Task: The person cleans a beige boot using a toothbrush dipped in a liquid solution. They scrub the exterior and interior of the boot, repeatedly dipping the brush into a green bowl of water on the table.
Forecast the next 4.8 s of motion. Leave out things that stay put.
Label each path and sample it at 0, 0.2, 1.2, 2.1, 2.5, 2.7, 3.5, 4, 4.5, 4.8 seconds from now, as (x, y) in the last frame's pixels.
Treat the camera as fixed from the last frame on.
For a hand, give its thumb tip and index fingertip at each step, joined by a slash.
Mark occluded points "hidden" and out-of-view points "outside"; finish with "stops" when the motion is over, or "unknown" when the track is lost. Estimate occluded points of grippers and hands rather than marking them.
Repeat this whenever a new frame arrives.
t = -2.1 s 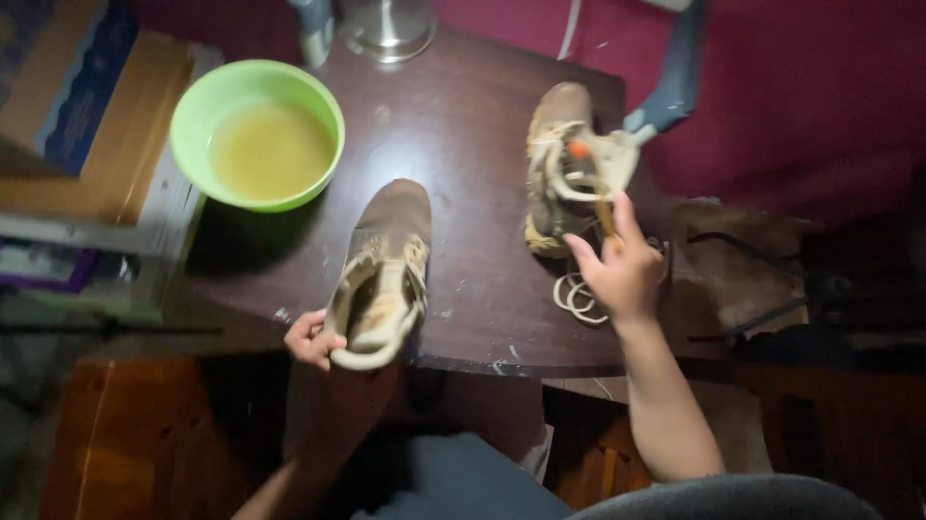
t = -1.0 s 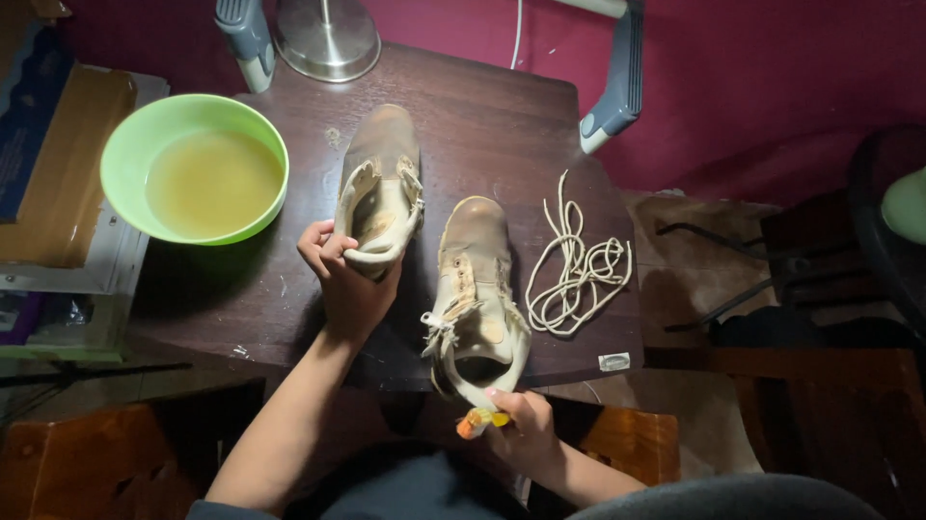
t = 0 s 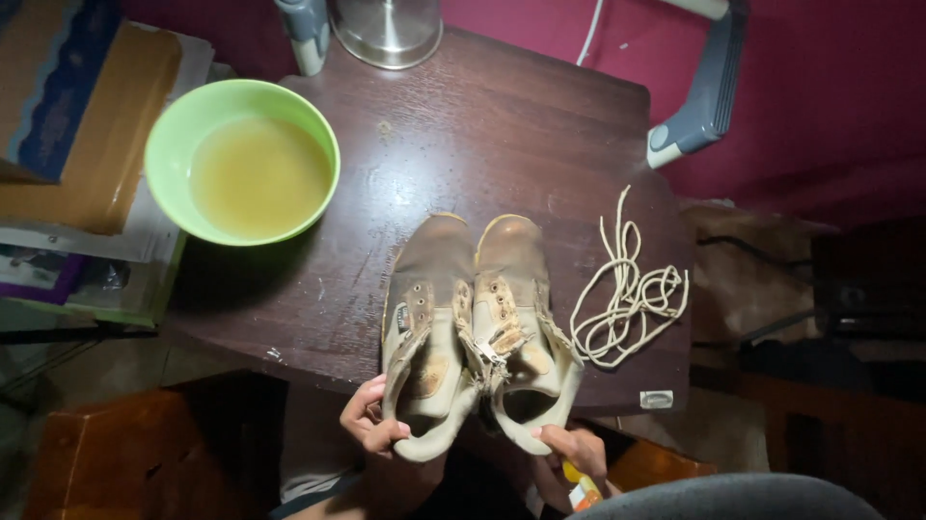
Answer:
beige boot: (428, 332) (431, 331) (493, 146) (467, 151) stops
beige boot: (521, 329) (520, 332) (522, 330) (329, 359) (292, 378) (288, 385) (300, 385) (315, 402) (334, 379) (327, 384)
yellow toothbrush: (579, 484) (576, 491) hidden (316, 444) (369, 199) (334, 170) (315, 171) (322, 170) (312, 160) (316, 172)
left hand: (435, 420)/(405, 431) (424, 412)/(414, 429) (507, 205)/(466, 190) (242, 423)/(288, 362) (225, 415)/(255, 372) (222, 426)/(249, 384) (221, 419)/(271, 385) (265, 412)/(285, 408) (285, 400)/(286, 379) (277, 379)/(281, 313)
right hand: (547, 444)/(539, 434) (540, 454)/(534, 438) (521, 446)/(529, 416) (347, 477)/(341, 453) (410, 231)/(386, 200) (365, 184)/(373, 183) (348, 176)/(353, 176) (348, 173)/(349, 171) stops

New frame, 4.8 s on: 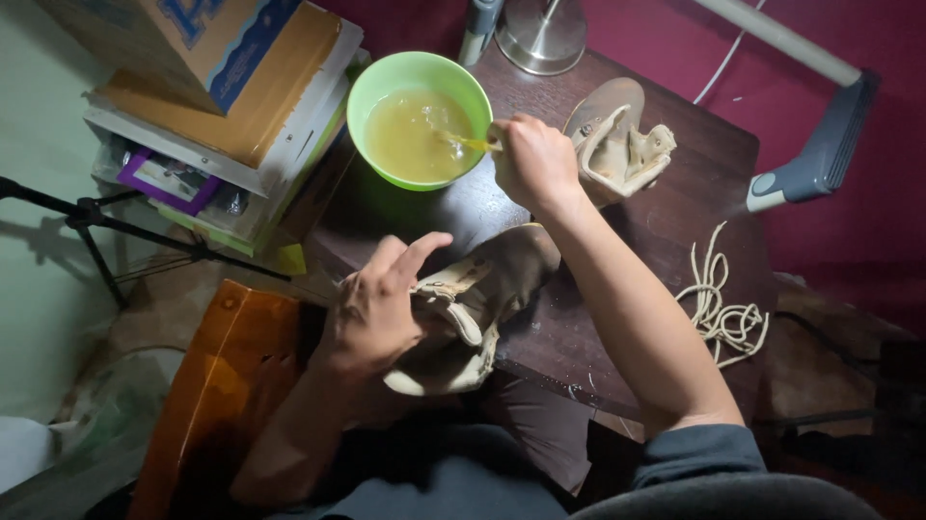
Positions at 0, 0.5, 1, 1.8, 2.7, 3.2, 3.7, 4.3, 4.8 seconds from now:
beige boot: (470, 306) (486, 304) (486, 292) (487, 299) (481, 281) (473, 282) (474, 285) (468, 276) (472, 272)
yellow toothbrush: (476, 143) (474, 130) (480, 143) (479, 134) (527, 255) (539, 266) (553, 273) (532, 260) (509, 258)
left hand: (428, 295)/(453, 238) (458, 281)/(467, 294) (473, 280)/(471, 287) (477, 289)/(477, 299) (454, 297)/(458, 309) (441, 305)/(461, 299) (433, 318)/(444, 311) (429, 322)/(438, 318) (446, 312)/(448, 309)
right hand: (501, 154)/(496, 147) (494, 150)/(493, 140) (503, 161)/(502, 151) (513, 172)/(497, 155) (588, 292)/(547, 260) (613, 314)/(560, 268) (632, 318)/(571, 273) (595, 298)/(546, 259) (590, 304)/(525, 261)

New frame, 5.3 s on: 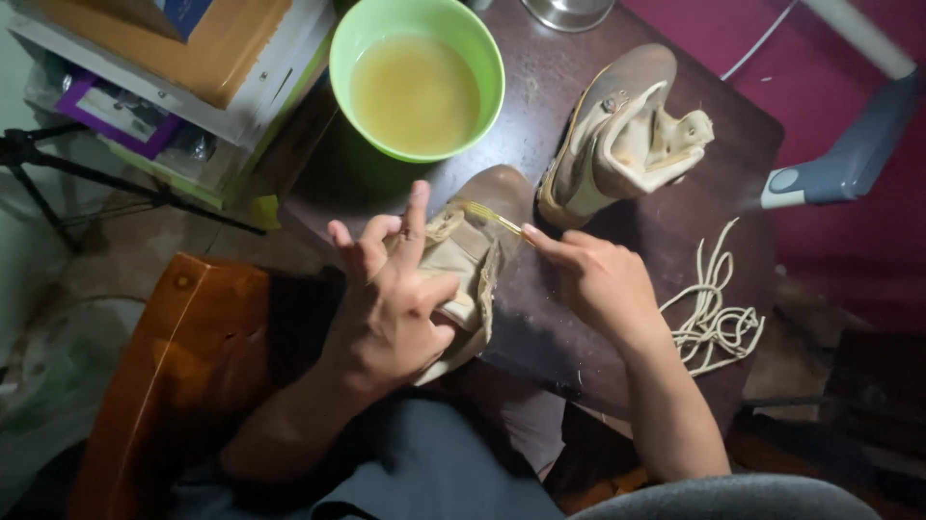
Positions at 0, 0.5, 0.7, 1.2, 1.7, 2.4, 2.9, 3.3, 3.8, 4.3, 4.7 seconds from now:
yellow toothbrush: (509, 225) (532, 233) (520, 251) (506, 232) (502, 230) (548, 276) (553, 284) (534, 264) (537, 270) (545, 277) (513, 240)
left hand: (444, 306)/(445, 309) (430, 296)/(425, 301) (437, 316)/(435, 314) (443, 308)/(437, 306) (449, 299)/(437, 304) (419, 303)/(421, 294) (440, 301)/(429, 304) (422, 298)/(428, 300) (424, 296)/(426, 300) (422, 306)/(426, 301) (450, 294)/(436, 300)
right hand: (584, 276)/(526, 226) (604, 303)/(550, 238) (587, 300)/(535, 254) (570, 295)/(523, 239) (559, 290)/(516, 235) (616, 354)/(564, 286) (616, 356)/(568, 297) (596, 339)/(546, 271) (599, 346)/(552, 281) (608, 352)/(558, 286) (582, 313)/(530, 247)

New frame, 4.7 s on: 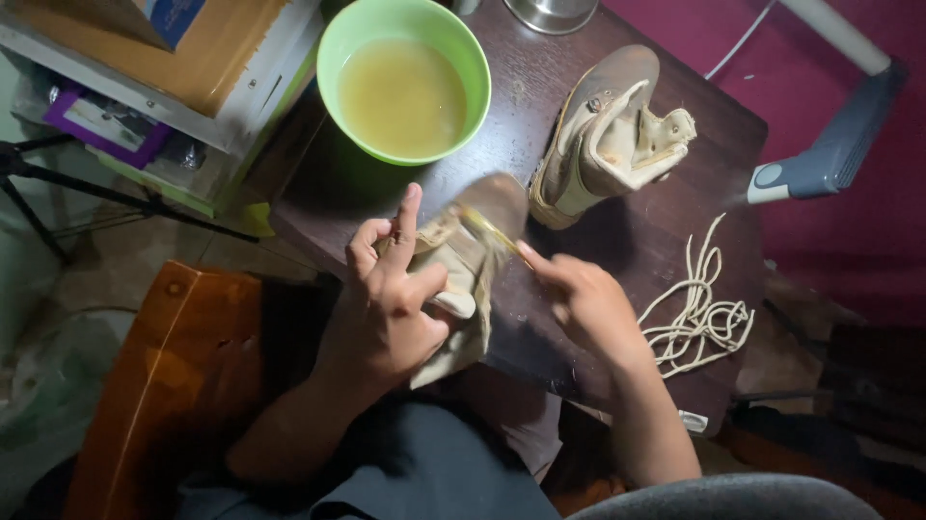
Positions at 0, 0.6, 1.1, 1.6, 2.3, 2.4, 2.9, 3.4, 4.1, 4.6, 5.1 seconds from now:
beige boot: (457, 269) (466, 279) (471, 285) (474, 292) (474, 289) (474, 286) (475, 284) (478, 281) (471, 292) stops
yellow toothbrush: (503, 240) (524, 260) (510, 248) (522, 236) (507, 271) (551, 250) (547, 261) (537, 275) (512, 264) (500, 281) (520, 255)
left hand: (441, 292)/(427, 299) (422, 307)/(427, 317) (425, 321)/(431, 322) (435, 332)/(429, 329) (453, 300)/(437, 309) (450, 299)/(437, 301) (450, 290)/(436, 295) (449, 287)/(441, 288) (447, 306)/(437, 312) (445, 318)/(437, 326) (444, 325)/(433, 331)
right hand: (573, 310)/(520, 245) (565, 343)/(537, 267) (556, 322)/(526, 256) (560, 291)/(523, 244) (549, 333)/(523, 287) (580, 316)/(562, 260) (571, 319)/(558, 273) (572, 328)/(552, 289) (554, 325)/(525, 275) (555, 310)/(513, 291) (588, 282)/(542, 261)

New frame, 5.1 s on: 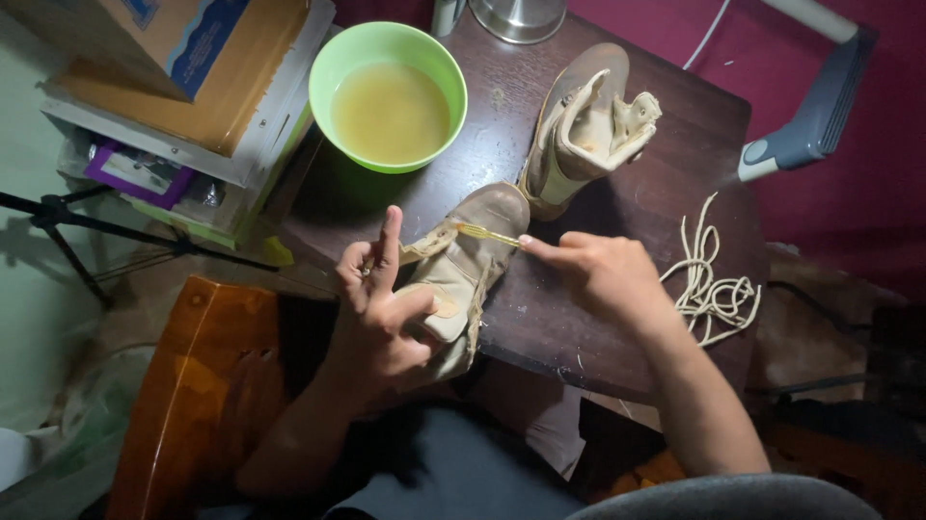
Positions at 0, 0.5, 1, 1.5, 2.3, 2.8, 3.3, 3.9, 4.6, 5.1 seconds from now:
yellow toothbrush: (505, 240) (535, 273) (507, 285) (532, 286) (505, 252) (543, 284) (547, 282) (524, 249) (508, 275) (537, 261)
left hand: (435, 307)/(424, 312) (435, 321)/(423, 313) (426, 314)/(415, 326) (430, 296)/(418, 318) (430, 308)/(415, 319) (436, 307)/(417, 317) (433, 308)/(419, 314) (431, 320)/(421, 318) (441, 297)/(429, 295) (440, 276)/(427, 265)
right hand: (573, 259)/(526, 243) (620, 295)/(553, 273) (590, 286)/(518, 279) (599, 281)/(552, 284) (574, 250)/(514, 248) (605, 290)/(553, 280) (594, 312)/(559, 280) (568, 318)/(539, 257) (545, 336)/(524, 290) (555, 321)/(547, 277)

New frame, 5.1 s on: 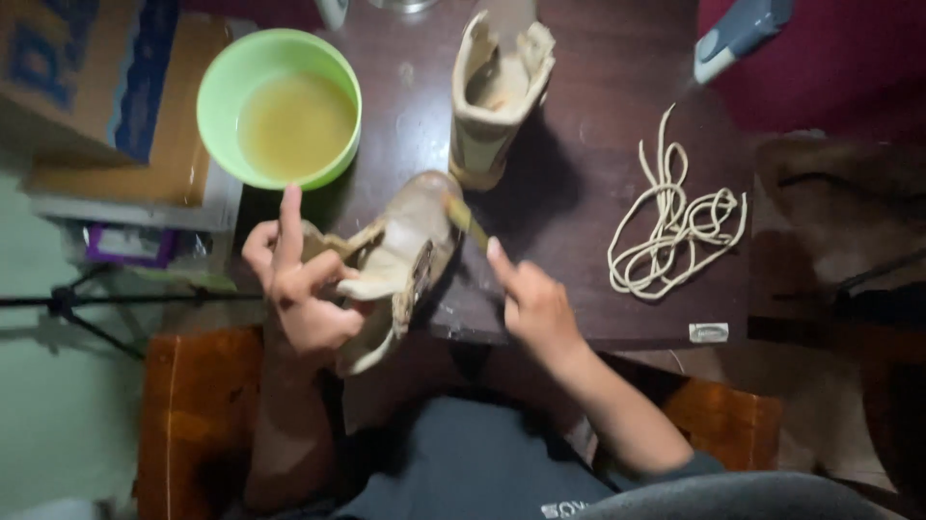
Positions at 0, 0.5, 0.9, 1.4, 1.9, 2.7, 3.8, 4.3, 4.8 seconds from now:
beige boot: (394, 267) (388, 263) (386, 264) (387, 262) (375, 278) (377, 306) (394, 311) (405, 306) (406, 308)
yellow toothbrush: (477, 234) (455, 267) (462, 217) (459, 188) (428, 223) (443, 237) (477, 223) stops
left hand: (362, 280)/(344, 274) (369, 278)/(347, 278) (366, 276)/(347, 284) (363, 280)/(348, 287) (350, 342)/(344, 344) (467, 367)/(453, 370) (499, 380)/(486, 377) (510, 377)/(510, 365) (514, 378)/(509, 366)
right hand: (515, 289)/(490, 248) (487, 332)/(467, 287) (487, 288)/(474, 238) (485, 263)/(471, 211) (479, 297)/(445, 235) (476, 298)/(457, 240) (550, 289)/(495, 231) (551, 288)/(486, 223) (558, 282)/(496, 225)

